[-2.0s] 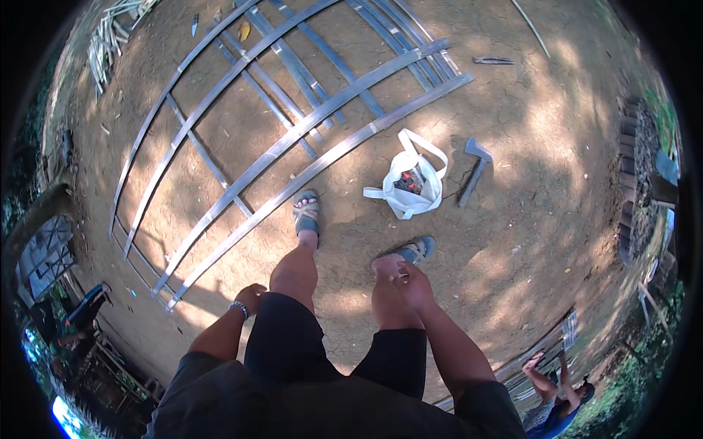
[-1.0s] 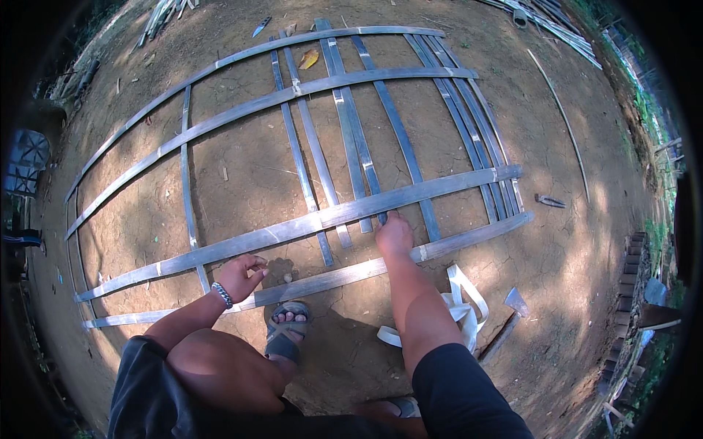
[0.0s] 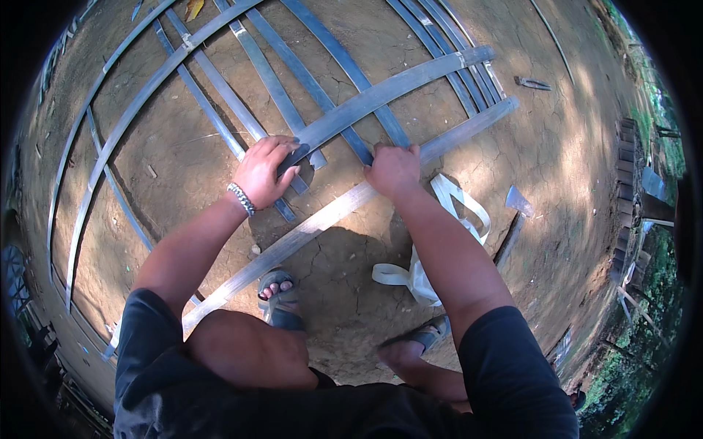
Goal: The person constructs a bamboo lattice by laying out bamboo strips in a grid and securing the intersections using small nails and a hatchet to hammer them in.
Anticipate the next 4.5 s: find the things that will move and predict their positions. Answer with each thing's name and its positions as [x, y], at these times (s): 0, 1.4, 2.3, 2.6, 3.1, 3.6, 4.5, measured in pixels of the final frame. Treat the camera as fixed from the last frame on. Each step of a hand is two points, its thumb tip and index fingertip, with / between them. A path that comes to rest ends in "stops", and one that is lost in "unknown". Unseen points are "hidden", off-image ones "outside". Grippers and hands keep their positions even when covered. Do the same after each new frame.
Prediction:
narrow bamboo strip: [306, 80] [307, 45] [320, 56] [325, 65] [320, 63] [315, 59] [309, 53]
left hand: [293, 171]/[294, 145] [357, 138]/[341, 95] [351, 142]/[334, 91] [347, 141]/[334, 93] [340, 131]/[334, 94] [341, 132]/[332, 93] unknown
right hand: [373, 169]/[378, 163] [376, 164]/[383, 154] [379, 192]/[393, 181] [378, 193]/[390, 184] [378, 194]/[391, 184] [379, 194]/[392, 185] [383, 192]/[395, 182]

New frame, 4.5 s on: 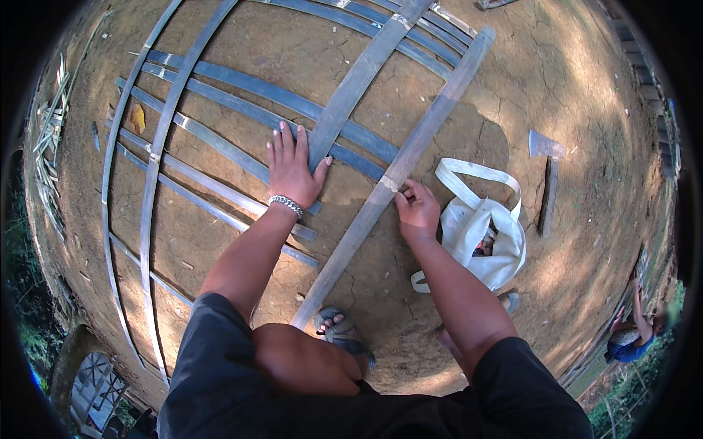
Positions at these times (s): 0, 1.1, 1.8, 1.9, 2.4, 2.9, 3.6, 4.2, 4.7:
right hand: [395, 196]/[403, 181] [398, 197]/[405, 182] [389, 199]/[397, 181] [347, 210]/[351, 196] [332, 203]/[340, 199] [328, 203]/[337, 200] [329, 197]/[337, 195] [340, 196]/[349, 193] [343, 196]/[352, 194]

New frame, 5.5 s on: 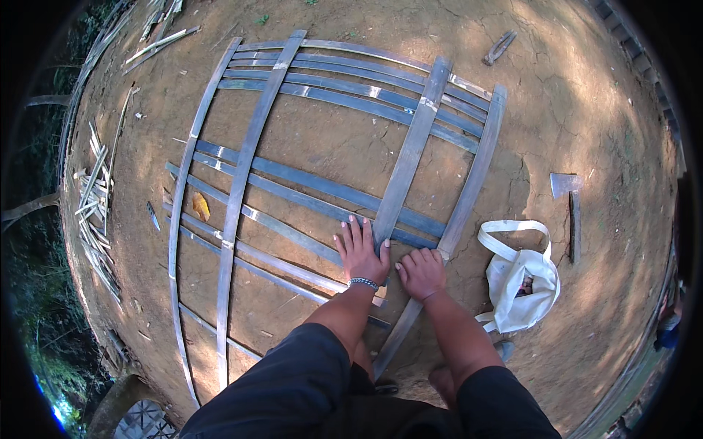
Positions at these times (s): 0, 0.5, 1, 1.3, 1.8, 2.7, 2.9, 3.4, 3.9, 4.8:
small nail: hidden hidden hidden hidden hidden [447, 297] [433, 295] [435, 249] stops
left hand: [385, 242]/[363, 218] [382, 238]/[359, 215] [369, 234]/[353, 212] [373, 240]/[358, 216] [404, 274]/[397, 245] [445, 294]/[446, 290] [431, 286]/[432, 285] [436, 249]/[435, 246] [436, 252]/[435, 249] [432, 256]/[432, 253]
right hand: [398, 265]/[406, 265] [397, 268]/[404, 259] [533, 283]/[535, 279] [512, 277]/[510, 270] [513, 267]/[510, 265] [448, 302]/[453, 299] [437, 302]/[442, 292] [442, 303]/[448, 290] [446, 295]/[451, 283] [567, 230]/[581, 219]

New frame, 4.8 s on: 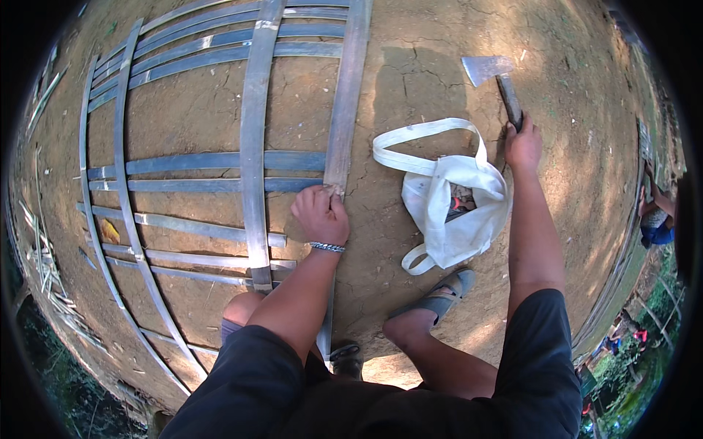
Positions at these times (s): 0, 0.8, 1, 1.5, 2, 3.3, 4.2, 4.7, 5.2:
hatchet with wooden handle: [501, 88] [387, 228] [380, 220] [370, 216] [381, 224] [405, 199] [374, 211] [378, 214] [403, 219]
left hand: [333, 195]/[330, 192] [337, 193]/[335, 189] [338, 193]/[335, 189] [337, 195]/[335, 191] [341, 195]/[337, 192] [344, 190]/[339, 171] [342, 193]/[341, 187] [341, 195]/[339, 186] [329, 197]/[320, 180]
right hand: [506, 124]/[522, 109] [379, 255]/[389, 231] [374, 250]/[383, 225] [370, 241]/[376, 212] [374, 240]/[377, 210] [387, 231]/[398, 204] [376, 236]/[379, 212] [377, 243]/[381, 212] [376, 243]/[378, 221]

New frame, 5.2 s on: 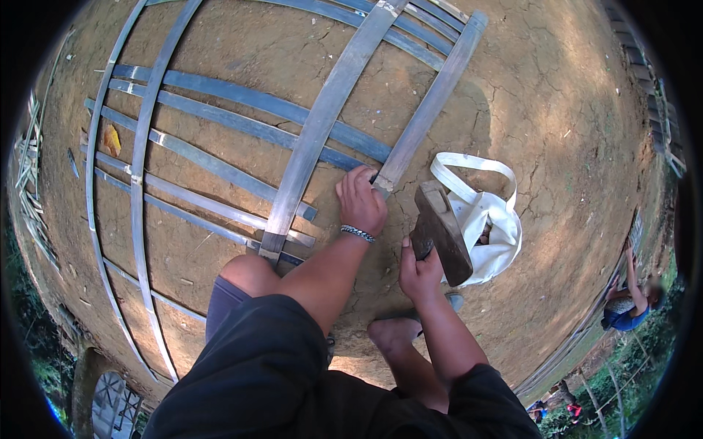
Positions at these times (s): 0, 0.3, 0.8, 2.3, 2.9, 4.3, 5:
hatchet with wooden handle: [437, 233] [431, 222] [434, 242] [434, 228] [433, 220] [418, 224] [422, 234]
left hand: [370, 189]/[371, 170] [368, 188]/[370, 171] [370, 190]/[370, 172] [371, 188]/[371, 171] [362, 185]/[359, 169] [266, 177]/[268, 167] [299, 167]/[300, 150]
right hand: [400, 246]/[409, 227] [401, 243]/[407, 235] [398, 246]/[410, 224] [402, 238]/[408, 225] [418, 252]/[443, 227] [417, 265]/[441, 237] [485, 241]/[486, 236]

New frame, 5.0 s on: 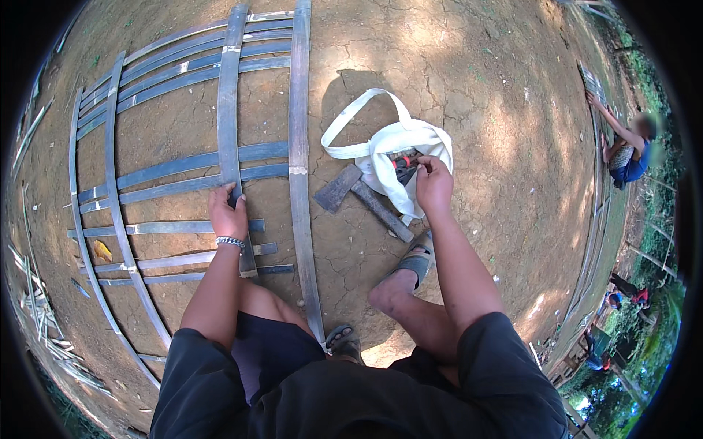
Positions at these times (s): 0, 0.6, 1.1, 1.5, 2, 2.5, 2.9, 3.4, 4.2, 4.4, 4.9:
hatchet with wooden handle: [362, 196] [362, 196] [362, 196] [362, 196] [362, 196] [362, 196] [362, 196] [362, 196] [306, 231] [282, 216] [278, 203]
small nail: hidden hidden hidden [422, 156] [316, 226] [298, 230] [215, 189] [219, 184] [185, 195] stops
left hand: [239, 197]/[232, 185] [237, 199]/[231, 187] [239, 195]/[232, 186] [300, 197]/[294, 187] [314, 229]/[313, 214] [297, 232]/[296, 226] [212, 186]/[213, 189] [217, 185]/[218, 188] [187, 194]/[186, 195] stops
right hand: [419, 166]/[418, 162] [413, 149]/[414, 150] [415, 149]/[415, 151] [421, 157]/[422, 153] [317, 235]/[320, 232] [317, 242]/[318, 228] [337, 233]/[338, 218] [348, 229]/[352, 210] [353, 231]/[341, 208] [328, 214]/[312, 196] [323, 205]/[305, 186]

